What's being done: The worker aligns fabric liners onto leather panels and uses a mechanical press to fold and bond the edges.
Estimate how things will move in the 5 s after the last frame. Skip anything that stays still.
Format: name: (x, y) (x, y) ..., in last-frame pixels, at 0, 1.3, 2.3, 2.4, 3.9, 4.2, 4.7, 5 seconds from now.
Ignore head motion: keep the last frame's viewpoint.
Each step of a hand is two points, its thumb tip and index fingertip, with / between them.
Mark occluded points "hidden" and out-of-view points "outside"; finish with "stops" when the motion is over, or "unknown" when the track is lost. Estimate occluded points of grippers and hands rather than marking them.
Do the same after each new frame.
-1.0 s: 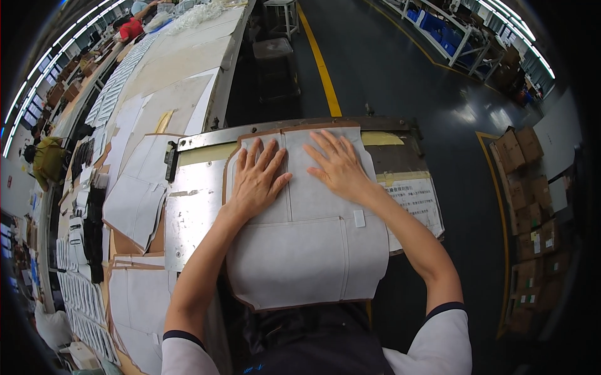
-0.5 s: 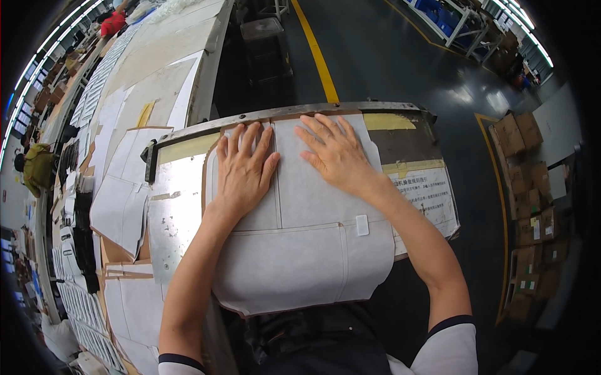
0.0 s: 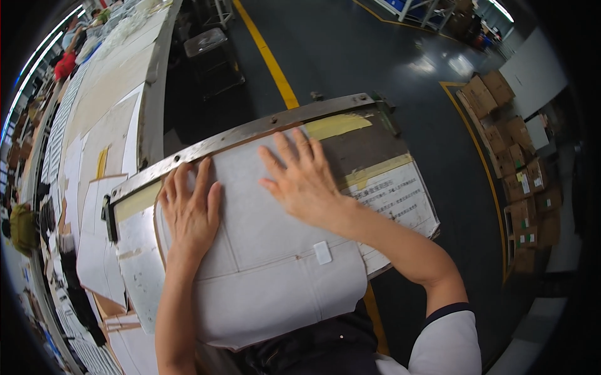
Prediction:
left hand: (216, 188)/(205, 163) (204, 200)/(193, 178) (217, 203)/(204, 177) (215, 203)/(201, 178) (241, 194)/(211, 165) (243, 186)/(210, 159) (241, 186)/(206, 161) (233, 198)/(202, 171)
right hand: (264, 182)/(266, 148) (257, 181)/(272, 145) (277, 176)/(281, 145) (278, 173)/(281, 143) (260, 182)/(262, 143) (255, 174)/(262, 139) (253, 172)/(261, 136) (268, 182)/(272, 141)

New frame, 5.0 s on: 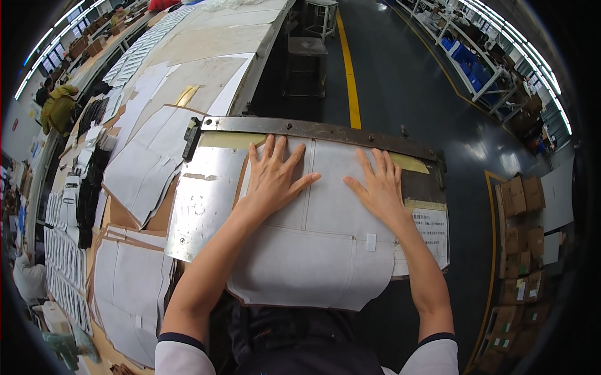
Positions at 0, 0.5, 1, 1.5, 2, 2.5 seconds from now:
left hand: (317, 178)/(299, 146) (308, 176)/(293, 146) (300, 180)/(294, 151) (297, 176)/(292, 151) (289, 174)/(289, 152) (283, 185)/(284, 169)
right hand: (346, 180)/(360, 153) (352, 180)/(364, 157) (353, 182)/(365, 162) (355, 180)/(367, 161) (354, 179)/(365, 161) (356, 197)/(369, 184)

